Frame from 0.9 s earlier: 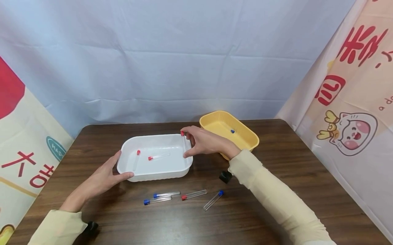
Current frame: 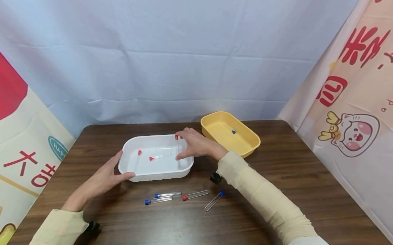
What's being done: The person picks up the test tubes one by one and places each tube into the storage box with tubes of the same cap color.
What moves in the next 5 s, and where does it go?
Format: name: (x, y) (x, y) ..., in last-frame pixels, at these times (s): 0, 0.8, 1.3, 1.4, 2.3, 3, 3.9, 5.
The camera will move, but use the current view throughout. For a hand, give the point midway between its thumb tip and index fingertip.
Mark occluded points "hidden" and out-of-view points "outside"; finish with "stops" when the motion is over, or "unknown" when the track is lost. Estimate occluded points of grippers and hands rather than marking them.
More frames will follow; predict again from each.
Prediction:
red-capped test tube: (177, 148) (177, 150) (177, 151) (178, 155) stops
right hand: (180, 147) (180, 149) (180, 149) (180, 149) (191, 145) (206, 148) (215, 160) (209, 182)

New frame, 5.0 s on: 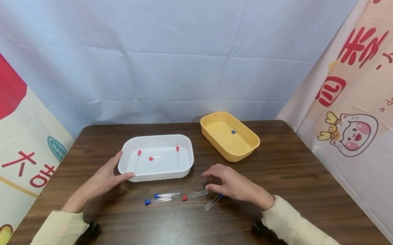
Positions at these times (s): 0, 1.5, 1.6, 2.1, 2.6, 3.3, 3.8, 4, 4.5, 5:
red-capped test tube: (195, 195) (195, 195) (195, 195) (195, 195) (197, 193) (201, 187) (204, 181) stops
right hand: (208, 182) (200, 192) (201, 192) (201, 193) (204, 192) (208, 187) (209, 183) (209, 180) (210, 176) (208, 174)

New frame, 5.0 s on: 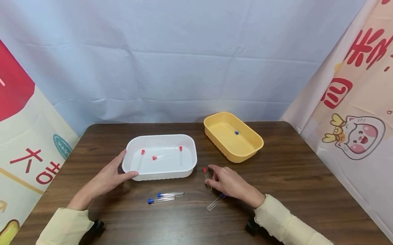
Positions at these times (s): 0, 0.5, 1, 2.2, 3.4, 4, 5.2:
red-capped test tube: (208, 179) (210, 180) (208, 180) (208, 179) (209, 177) (206, 164) (182, 145)
right hand: (211, 174) (211, 179) (210, 179) (211, 177) (212, 175) (209, 165) (185, 147)

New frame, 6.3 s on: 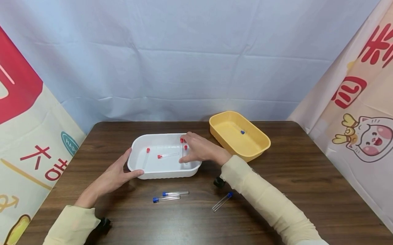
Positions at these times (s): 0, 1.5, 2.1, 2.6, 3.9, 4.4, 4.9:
right hand: (184, 150) (189, 145) (200, 149) (214, 153) (257, 144) (268, 143) (268, 147)

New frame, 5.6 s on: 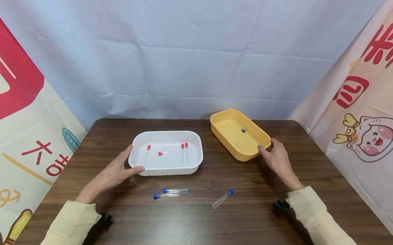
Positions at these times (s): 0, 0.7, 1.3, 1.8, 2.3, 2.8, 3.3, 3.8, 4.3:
yellow plastic storage box: (240, 134) (240, 137) (241, 139) (242, 142) (242, 144) (244, 147) (246, 149) (248, 151) (250, 152)
right hand: (266, 145) (269, 147) (272, 146) (276, 146) (278, 146) (281, 146) stops

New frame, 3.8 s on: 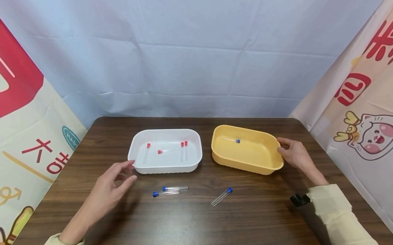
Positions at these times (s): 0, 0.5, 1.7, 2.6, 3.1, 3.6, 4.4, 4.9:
blue-capped test tube: (166, 193) (166, 193) (166, 193) (166, 193) (166, 193) (167, 196) (175, 201) (183, 205)
left hand: (140, 170) (154, 183) (162, 191) (164, 194) (164, 196) (165, 199) (175, 206) (184, 210)
right hand: (282, 143) (282, 142) (281, 139) (284, 151) (282, 156) stops

